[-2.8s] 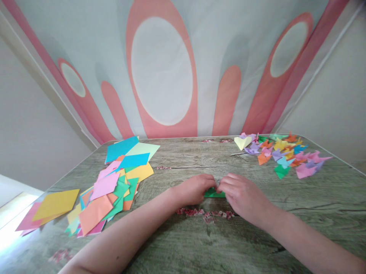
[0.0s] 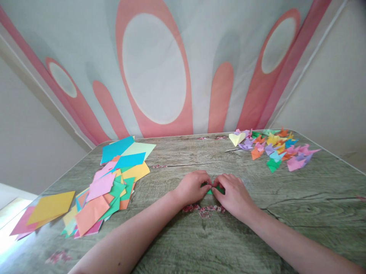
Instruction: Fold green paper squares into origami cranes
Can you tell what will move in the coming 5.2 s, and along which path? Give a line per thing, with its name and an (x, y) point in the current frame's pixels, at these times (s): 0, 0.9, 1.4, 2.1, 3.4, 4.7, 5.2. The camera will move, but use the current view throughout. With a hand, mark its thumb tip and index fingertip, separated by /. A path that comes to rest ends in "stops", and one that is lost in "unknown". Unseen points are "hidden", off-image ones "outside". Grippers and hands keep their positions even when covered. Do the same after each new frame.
left hand: (210, 187)/(213, 188) (205, 192)/(212, 188) (197, 192)/(212, 189) (195, 190)/(212, 191) (209, 196)/(208, 177) (207, 189)/(219, 187) (203, 188)/(209, 190)
right hand: (215, 188)/(216, 188) (220, 190)/(216, 189) (220, 190)/(216, 189) (225, 191)/(215, 189) (228, 189)/(220, 179) (221, 187)/(218, 186) (224, 187)/(219, 187)

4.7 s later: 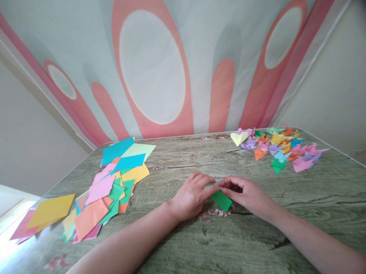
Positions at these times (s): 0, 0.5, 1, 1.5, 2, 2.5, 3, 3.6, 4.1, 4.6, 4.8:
green origami paper: (220, 198) (219, 195) (217, 189) (219, 173) (216, 174) (217, 174) (218, 176) (216, 178) (215, 181) (216, 178) (216, 178)
left hand: (208, 193)/(220, 190) (203, 191)/(210, 193) (205, 191)/(211, 192) (211, 182)/(205, 176) (213, 178)/(206, 179) (214, 180)/(207, 176) (216, 183)/(213, 183) stops
right hand: (223, 190)/(219, 189) (226, 189)/(220, 189) (225, 195)/(218, 192) (227, 180)/(227, 182) (224, 179)/(224, 184) (222, 180)/(221, 177) (221, 182)/(222, 185) (220, 185)/(224, 190) (220, 186)/(220, 188) (222, 181)/(226, 184) (223, 180)/(225, 184)

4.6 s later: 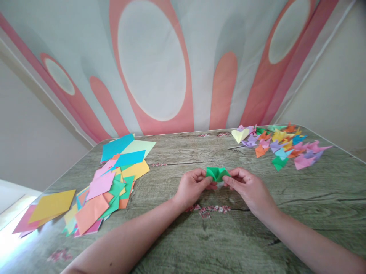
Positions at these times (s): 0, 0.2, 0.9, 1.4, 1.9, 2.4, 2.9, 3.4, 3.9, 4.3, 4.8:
green origami paper: (217, 174) (216, 175) (217, 180) (217, 175) (215, 176) (213, 176) (215, 179) (216, 182) (217, 182) stops
left hand: (215, 178)/(213, 180) (215, 179)/(214, 180) (218, 183)/(218, 183) (220, 181)/(219, 186) (222, 187)/(221, 185) (220, 186)/(219, 185) (224, 189)/(220, 189) (221, 187)/(224, 195) (220, 190)/(224, 194) (223, 185)/(222, 190) (221, 184)/(223, 188)
right hand: (223, 178)/(226, 180) (224, 176)/(226, 180) (219, 182)/(220, 184) (220, 180)/(220, 184) (218, 181)/(221, 187) (218, 182)/(219, 187) (218, 183)/(224, 191) (219, 182)/(220, 185) (219, 182)/(222, 184) (220, 181)/(222, 182) (221, 181)/(225, 185)

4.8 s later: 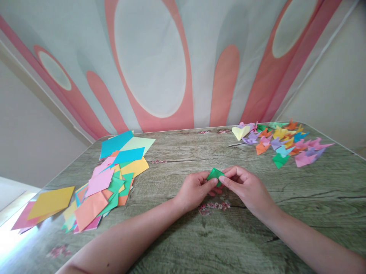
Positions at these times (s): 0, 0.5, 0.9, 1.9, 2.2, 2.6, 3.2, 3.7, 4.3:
green origami paper: (216, 177) (215, 179) (217, 181) (214, 174) (214, 174) (214, 175) (217, 184) (214, 179) (216, 188)
left hand: (221, 181)/(223, 185) (223, 185)/(222, 191) (225, 188)/(224, 193) (213, 174)/(209, 176) (212, 172)/(209, 176) (212, 173)/(208, 177) (215, 183)/(213, 186) (214, 183)/(208, 186) (217, 191)/(213, 194)
right hand: (221, 178)/(224, 182) (218, 180)/(217, 176) (218, 180)/(218, 181) (221, 179)/(222, 184) (221, 179)/(223, 184) (220, 181)/(222, 185) (217, 184)/(223, 191) (221, 178)/(220, 182) (218, 180)/(218, 184)

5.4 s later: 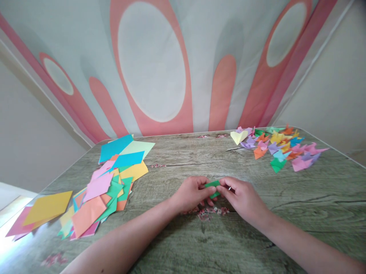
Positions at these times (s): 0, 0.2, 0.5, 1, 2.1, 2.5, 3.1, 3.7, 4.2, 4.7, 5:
green origami paper: (213, 189) (212, 184) (214, 192) (218, 194) (217, 184) (217, 187) (217, 180) (216, 182) (216, 185) stops
left hand: (219, 191)/(216, 195) (216, 185)/(212, 190) (218, 191)/(215, 195) (218, 191)/(215, 199) (214, 187)/(210, 194) (213, 187)/(212, 183) (211, 184)/(209, 181) (216, 188)/(213, 186) (211, 186)/(213, 186) (213, 186)/(213, 185) (215, 186)/(213, 185)
right hand: (218, 187)/(221, 195) (217, 186)/(219, 192) (218, 187)/(220, 193) (219, 185)/(221, 191) (220, 182)/(221, 185) (220, 184)/(221, 187) (222, 181)/(224, 182) (220, 183)/(223, 185) (221, 183)/(217, 185) (219, 187)/(216, 186) (219, 188)/(216, 187)

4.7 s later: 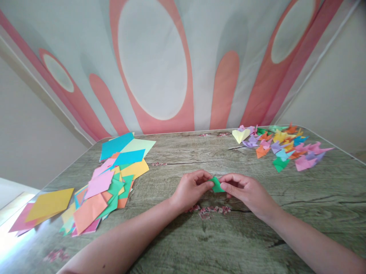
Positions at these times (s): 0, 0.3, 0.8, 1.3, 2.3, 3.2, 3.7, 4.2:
left hand: (215, 185)/(214, 184) (216, 184)/(215, 184) (216, 186)/(215, 187) (217, 186)/(216, 186) (218, 190)/(217, 191) (219, 195)/(217, 192) (219, 193)/(216, 195) (219, 183)/(215, 182)

